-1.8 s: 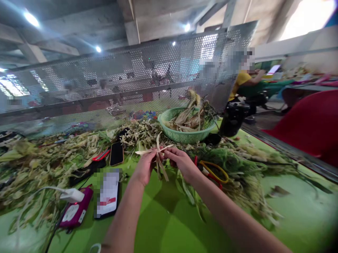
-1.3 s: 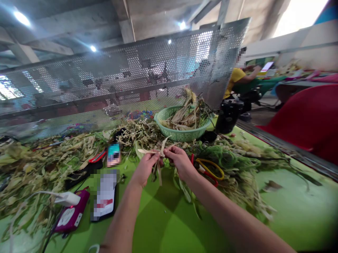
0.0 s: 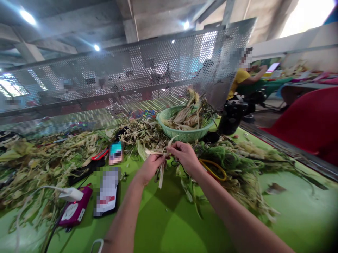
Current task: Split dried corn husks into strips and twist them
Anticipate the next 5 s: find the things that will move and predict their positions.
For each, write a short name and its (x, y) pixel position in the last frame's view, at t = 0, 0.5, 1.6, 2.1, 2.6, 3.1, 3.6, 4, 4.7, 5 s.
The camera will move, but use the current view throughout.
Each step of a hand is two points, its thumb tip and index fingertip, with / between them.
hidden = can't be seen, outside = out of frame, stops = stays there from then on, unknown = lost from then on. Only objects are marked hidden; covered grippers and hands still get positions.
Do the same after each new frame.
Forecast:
pale dried corn husk strips: (165, 154) (164, 156) (158, 151) (155, 152) (157, 152) (161, 154) (165, 152) (163, 153) (157, 151) (156, 152)
left hand: (167, 156)/(169, 157) (170, 160)/(172, 164) (158, 149)/(160, 147) (156, 148)/(158, 149) (157, 149)/(159, 147) (161, 151)/(162, 155) (167, 154)/(170, 152) (166, 154)/(169, 156) (156, 148)/(160, 148) (156, 147)/(159, 151)
right hand: (167, 147)/(170, 152) (166, 153)/(166, 153) (161, 158)/(164, 161) (163, 156)/(164, 159) (164, 149)/(160, 149) (165, 149)/(166, 152) (166, 148)/(166, 149) (163, 150)/(166, 151) (158, 157)/(163, 159) (161, 155)/(164, 156)

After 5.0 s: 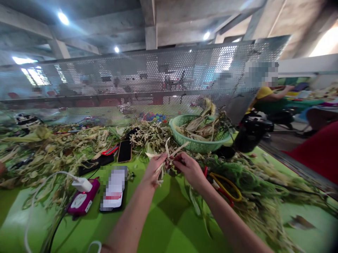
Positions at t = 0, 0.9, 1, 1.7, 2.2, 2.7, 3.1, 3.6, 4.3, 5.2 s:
pale dried corn husk strips: (168, 158) (165, 154) (164, 154) (167, 157) (165, 156) (172, 159) (173, 159) (176, 161) (168, 159) (170, 157)
left hand: (170, 152)/(172, 158) (165, 151)/(167, 151) (164, 151)/(166, 152) (168, 153)/(169, 156) (166, 151)/(167, 156) (174, 157)/(173, 163) (175, 159)/(176, 163) (177, 163)/(181, 164) (170, 158)/(169, 163) (170, 157)/(171, 160)
right hand: (173, 161)/(175, 163) (167, 167)/(168, 172) (165, 166)/(167, 172) (174, 157)/(175, 165) (175, 157)/(176, 163) (177, 158)/(176, 156) (176, 157)/(176, 157) (177, 157)/(178, 157) (174, 158)/(173, 157) (177, 159)/(174, 158)

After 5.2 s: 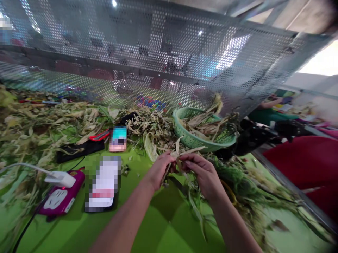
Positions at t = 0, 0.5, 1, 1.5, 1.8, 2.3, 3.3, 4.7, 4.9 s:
pale dried corn husk strips: (176, 156) (174, 157) (177, 158) (179, 156) (174, 154) (174, 157) (182, 160) (175, 165) (173, 165)
left hand: (177, 157)/(177, 160) (177, 154)/(177, 159) (179, 157)/(180, 160) (182, 160)/(181, 160) (174, 154)/(175, 157) (174, 158)/(173, 162) (183, 164)/(183, 164) (175, 170)/(175, 171) (172, 171)/(173, 170)
right hand: (186, 161)/(181, 158) (182, 165)/(176, 161) (183, 160)/(182, 162) (184, 158)/(186, 158) (183, 157)/(180, 157) (181, 161)/(178, 159) (190, 155)/(186, 156) (180, 165)/(178, 168) (178, 166)/(176, 169)

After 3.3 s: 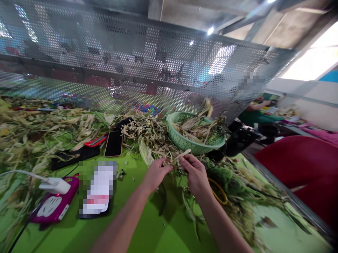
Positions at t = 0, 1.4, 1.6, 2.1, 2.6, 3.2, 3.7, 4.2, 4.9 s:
pale dried corn husk strips: (175, 162) (169, 168) (167, 167) (165, 169) (171, 168) (169, 166) (171, 167) (168, 168) (168, 169)
left hand: (175, 166)/(176, 166) (168, 172)/(169, 173) (166, 173)/(167, 173) (170, 174)/(170, 173) (175, 175)/(175, 173) (173, 171)/(172, 169) (173, 171)/(173, 169) (175, 173)/(176, 170) (175, 174)/(174, 172)
right hand: (181, 156)/(178, 158) (173, 167)/(171, 170) (171, 168)/(169, 171) (171, 168)/(166, 168) (172, 168)/(170, 164) (172, 164)/(175, 164) (174, 165)/(171, 164) (172, 167)/(170, 165) (172, 168)/(168, 168)

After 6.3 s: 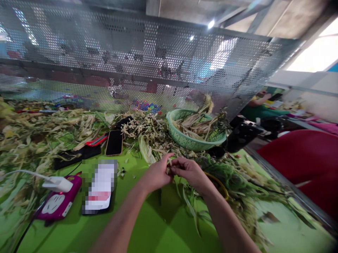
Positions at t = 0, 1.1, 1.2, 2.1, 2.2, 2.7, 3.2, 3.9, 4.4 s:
pale dried corn husk strips: (170, 166) (173, 162) (172, 162) (172, 162) (172, 162) (174, 164) (176, 162) (172, 157) (169, 154)
left hand: (172, 177)/(173, 154) (170, 159)/(170, 162) (170, 160)/(170, 163) (170, 164)/(169, 167) (169, 164)/(170, 166) (174, 167)/(179, 166) (174, 164)/(181, 165) (172, 159)/(172, 164) (168, 152)/(166, 159)
right hand: (171, 168)/(169, 168) (177, 159)/(180, 162) (177, 160)/(180, 162) (178, 160)/(183, 163) (177, 160)/(182, 163) (179, 158)/(178, 161) (185, 153)/(182, 155) (183, 153)/(183, 157) (174, 159)/(175, 165)

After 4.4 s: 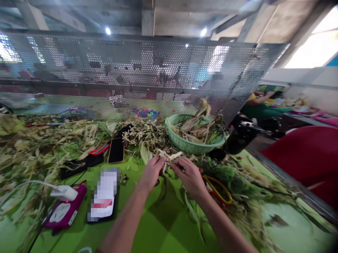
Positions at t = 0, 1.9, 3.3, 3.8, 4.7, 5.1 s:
pale dried corn husk strips: (167, 159) (179, 172) (164, 157) (164, 159) stops
right hand: (172, 164)/(175, 170) (179, 160)/(181, 163) (178, 162)/(177, 157) (166, 168)/(169, 170) (170, 174)/(171, 177) (172, 163)/(170, 162)

